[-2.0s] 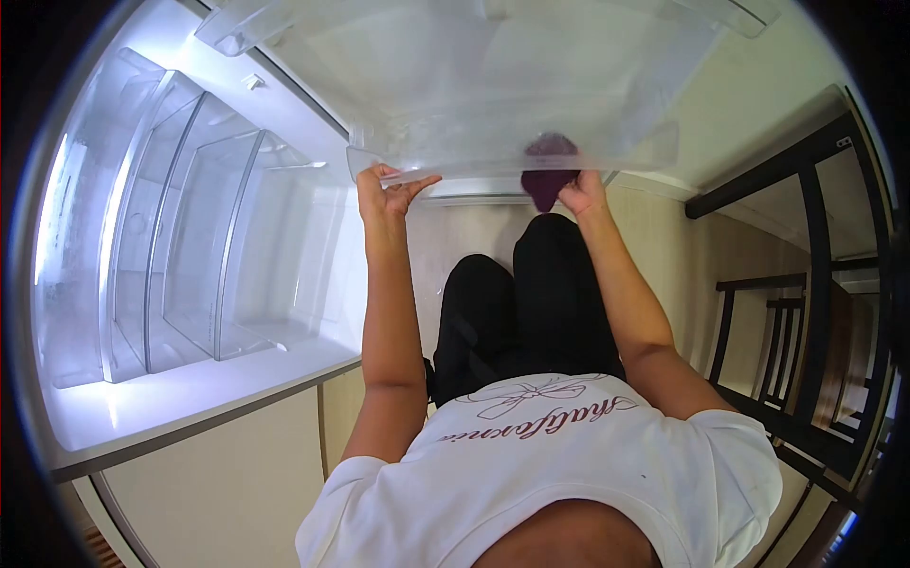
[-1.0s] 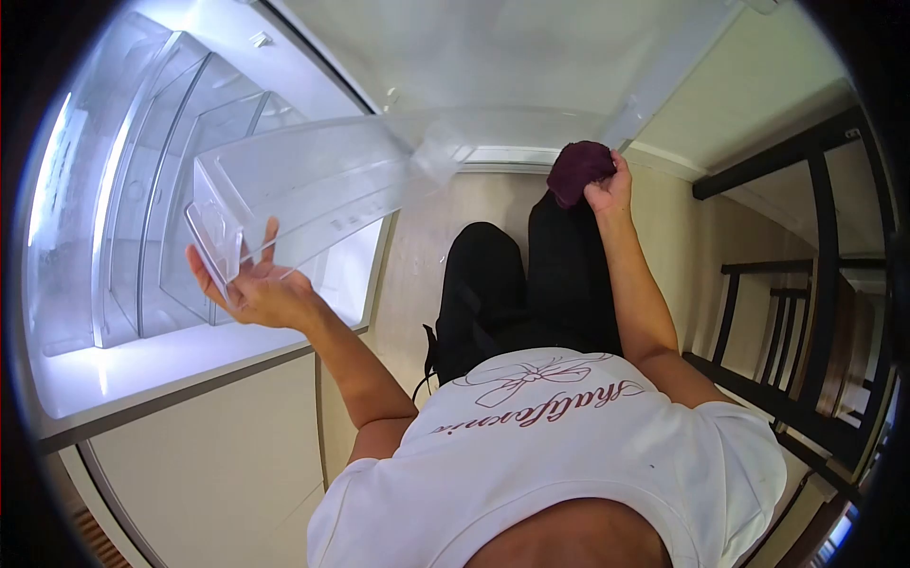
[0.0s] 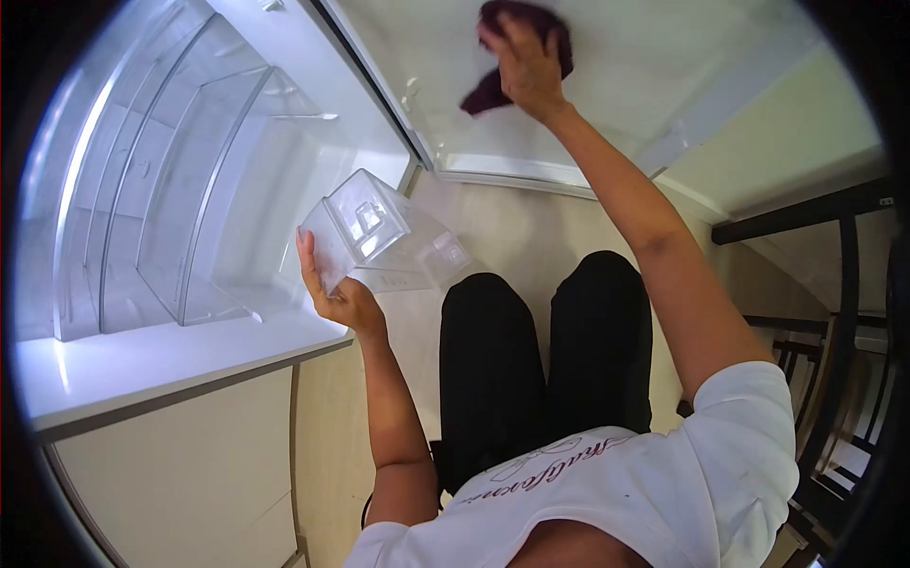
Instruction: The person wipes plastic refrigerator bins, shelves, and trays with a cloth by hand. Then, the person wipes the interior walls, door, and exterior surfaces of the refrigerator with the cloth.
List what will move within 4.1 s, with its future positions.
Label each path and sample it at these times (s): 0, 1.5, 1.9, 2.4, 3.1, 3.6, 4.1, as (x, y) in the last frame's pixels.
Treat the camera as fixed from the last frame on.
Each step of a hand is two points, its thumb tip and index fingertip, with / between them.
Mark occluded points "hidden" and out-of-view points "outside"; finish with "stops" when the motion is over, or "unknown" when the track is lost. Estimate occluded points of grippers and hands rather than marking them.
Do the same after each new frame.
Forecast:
dark purple cloth: (520, 51) (584, 177) (664, 128) (629, 140) (604, 159) (713, 156) (732, 125)
large clear plastic door bin: (384, 239) (481, 275) (478, 269) (474, 271) (460, 274) (507, 266) (507, 266)
left hand: (338, 274)/(308, 231) (412, 315)/(400, 305) (412, 315)/(406, 306) (404, 312)/(415, 315) (387, 309)/(385, 319) (429, 248)/(405, 237) (449, 242)/(430, 226)
right hand: (506, 48)/(492, 24) (589, 176)/(577, 170) (648, 134)/(645, 118) (625, 145)/(627, 125) (608, 145)/(610, 150) (715, 143)/(718, 143) (732, 120)/(734, 120)

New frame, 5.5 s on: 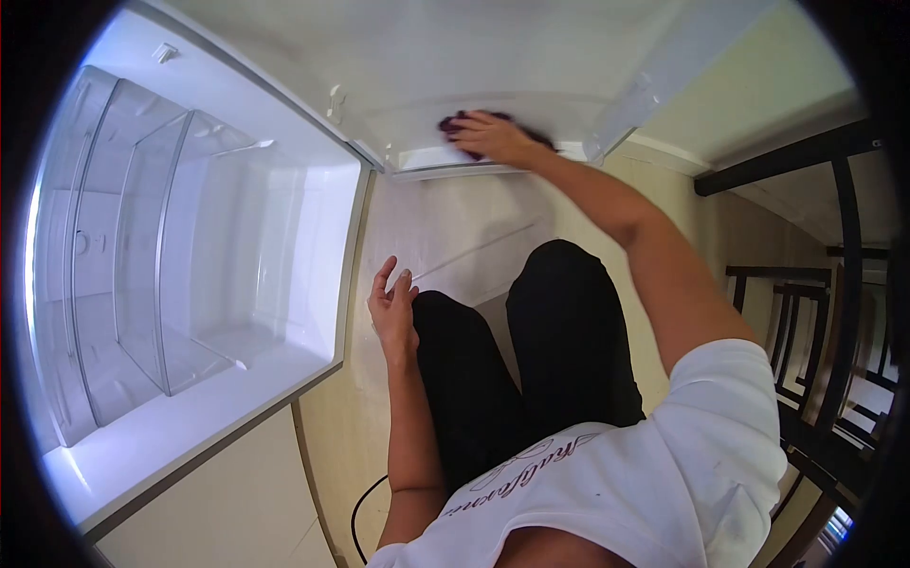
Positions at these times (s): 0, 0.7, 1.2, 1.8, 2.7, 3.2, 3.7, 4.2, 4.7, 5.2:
dark purple cloth: (491, 133) (580, 151) (576, 180) (515, 167) (507, 153) (431, 170) (552, 164) (496, 167) (411, 173) (416, 174)
narrow clear plastic door rail: (476, 170) (476, 170) (513, 169) (502, 159) (450, 279) (462, 286) (472, 278) (471, 276) (462, 286) (460, 283)
left hand: (406, 268)/(394, 254) (476, 173)/(458, 144) (490, 166)/(490, 171) (494, 164)/(489, 166) (448, 297)/(440, 296) (462, 295)/(453, 299) (466, 286)/(458, 285) (460, 287)/(457, 278) stops
right hand: (473, 143)/(455, 141) (583, 150)/(574, 145) (589, 174)/(583, 163) (529, 151)/(519, 143) (505, 159)/(488, 150) (439, 170)/(429, 160) (565, 165)/(557, 145) (488, 154)/(495, 138) (409, 183)/(400, 176) (408, 177)/(402, 175)

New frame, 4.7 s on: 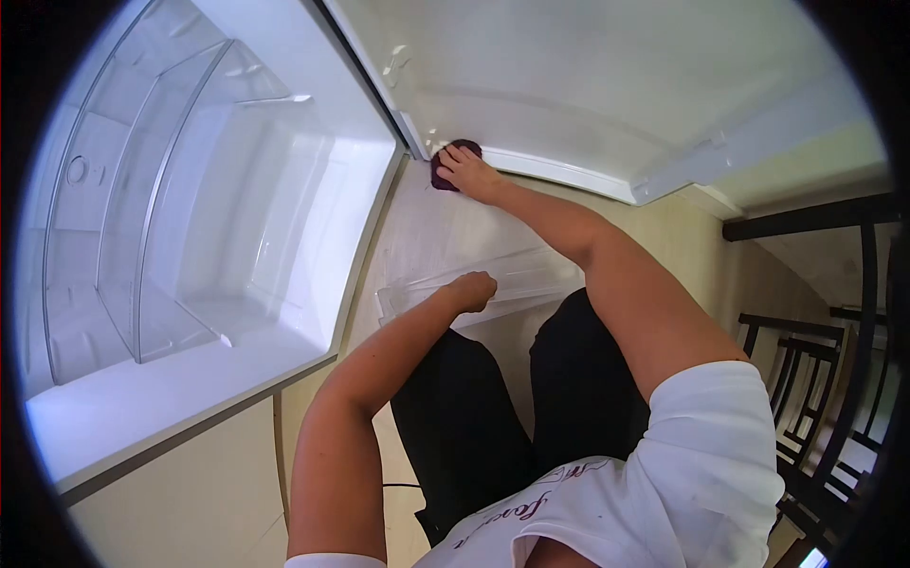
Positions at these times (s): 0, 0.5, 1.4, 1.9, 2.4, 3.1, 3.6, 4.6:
dark purple cloth: (454, 162) (459, 164) (596, 129) (629, 150) (608, 168) (557, 168) (627, 187) (608, 203)
narrow clear plastic door rail: (486, 294) (486, 291) (503, 285) stops
left hand: (482, 297)/(484, 293) (483, 293)/(486, 287) (409, 72)/(371, 57) (410, 78)/(383, 67) (414, 81)/(389, 68) (421, 77)/(389, 60) stops
right hand: (449, 173)/(441, 163) (450, 166)/(443, 163) (599, 134)/(603, 119) (615, 163)/(639, 142) (603, 177)/(619, 161) (558, 176)/(560, 169) (623, 184)/(625, 176) (618, 181)/(641, 170)

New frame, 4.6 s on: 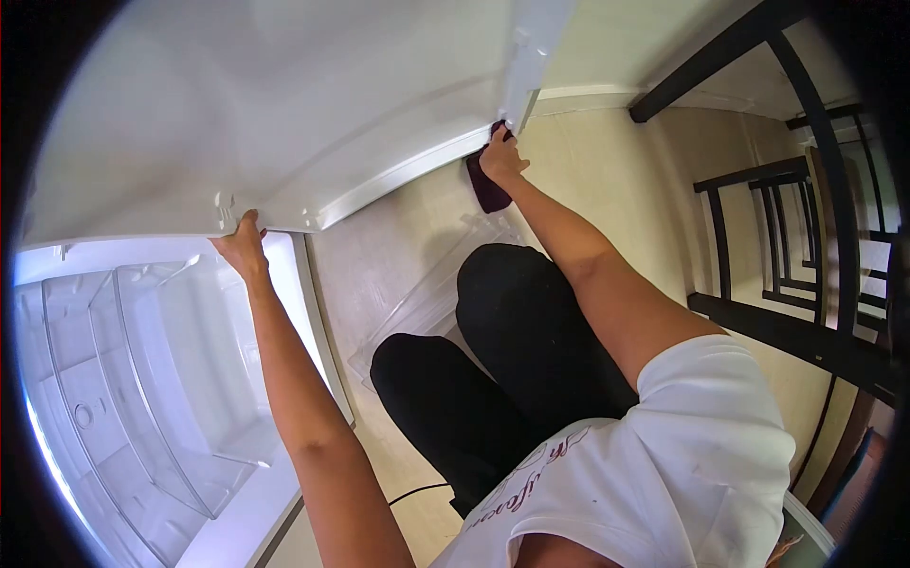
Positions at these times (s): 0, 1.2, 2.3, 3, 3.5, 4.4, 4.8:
dark purple cloth: (491, 170) (387, 219) (489, 160) (551, 78) hidden hidden outside
left hand: (254, 204)/(224, 202) (248, 211)/(217, 212) (257, 205)/(225, 202) (258, 202)/(229, 226) unknown
right hand: (486, 145)/(504, 118) (336, 238)/(338, 214) (486, 145)/(484, 136) (551, 65)/(559, 49) unknown

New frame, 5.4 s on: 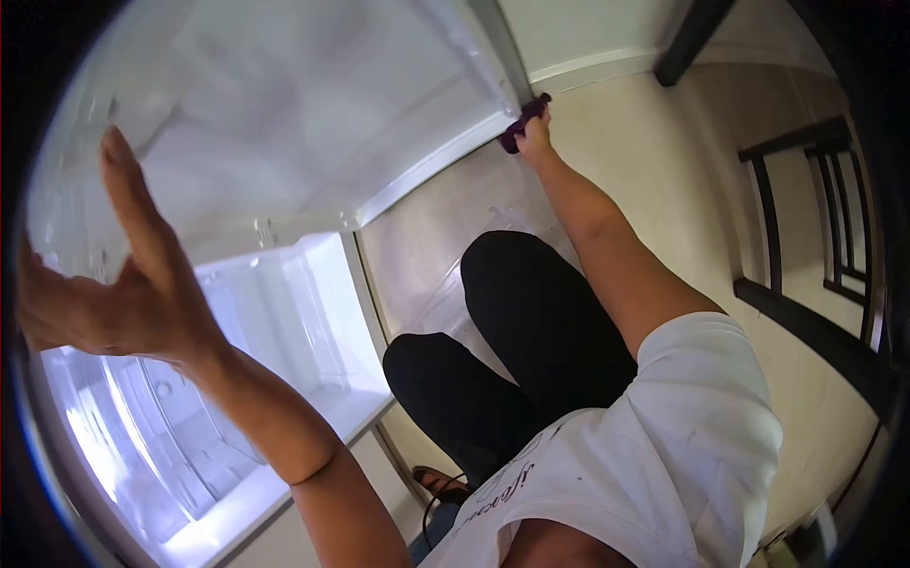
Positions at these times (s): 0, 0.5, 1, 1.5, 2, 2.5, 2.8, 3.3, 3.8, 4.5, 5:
dark purple cloth: (525, 124) (454, 174) (394, 217) (338, 297) (168, 328) (240, 259) (320, 243) (358, 231) (342, 249) (225, 275) (341, 245)
left hand: (141, 147)/(80, 156) (275, 300)/(239, 300) (335, 336)/(314, 332) (325, 304)/(333, 290) (159, 335)/(158, 315) (230, 247)/(223, 248) (314, 231)/(310, 231) (353, 221)/(351, 220) (336, 245)/(325, 242) (211, 271)/(204, 272) (335, 238)/(326, 235)
right hand: (529, 107)/(539, 99) (457, 150)/(457, 146) (392, 199)/(386, 193) (333, 294)/(323, 291) unknown

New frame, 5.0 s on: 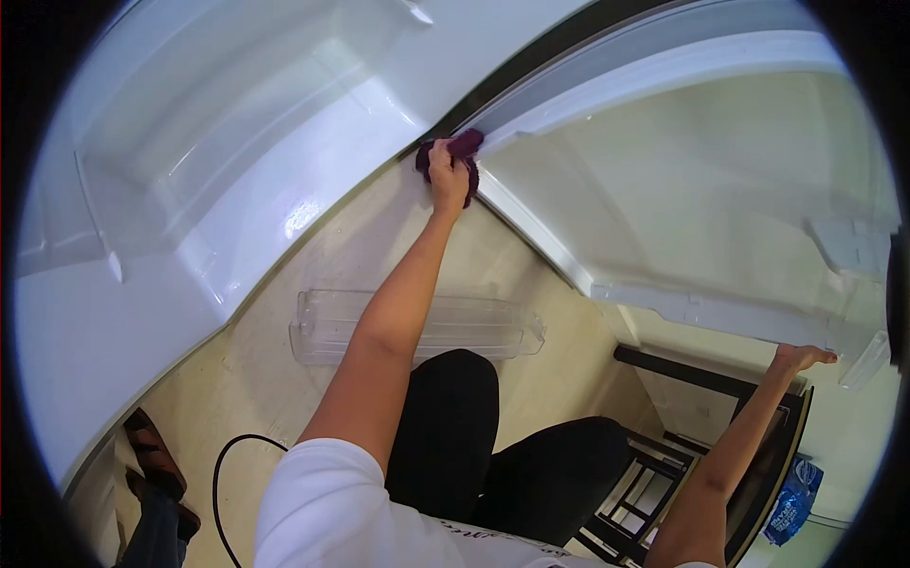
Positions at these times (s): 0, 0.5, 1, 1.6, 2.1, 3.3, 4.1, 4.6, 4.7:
dark purple cloth: (451, 160) (492, 226) (555, 286) (504, 180) (576, 268) (633, 22) (448, 137) (522, 139) (662, 41)
narrow clear plastic door rail: (422, 338) (422, 338) (422, 338) (422, 338) (422, 338) (418, 348) (398, 366) (400, 353) (401, 354)
left hand: (460, 150)/(467, 137) (496, 198)/(489, 192) (569, 279)/(545, 252) (484, 263)/(464, 236) (346, 379)/(352, 381) (372, 346)/(369, 345) (357, 357)/(358, 361) (351, 342)/(345, 318) (356, 335)/(346, 308)
right hand: (837, 358)/(832, 319) (834, 358)/(827, 316) (823, 353)/(816, 338) (500, 188)/(505, 170) (569, 275)/(574, 268) (587, 54)/(589, 32) (430, 161)/(435, 154) (475, 187)/(470, 179) (590, 102)/(589, 89)

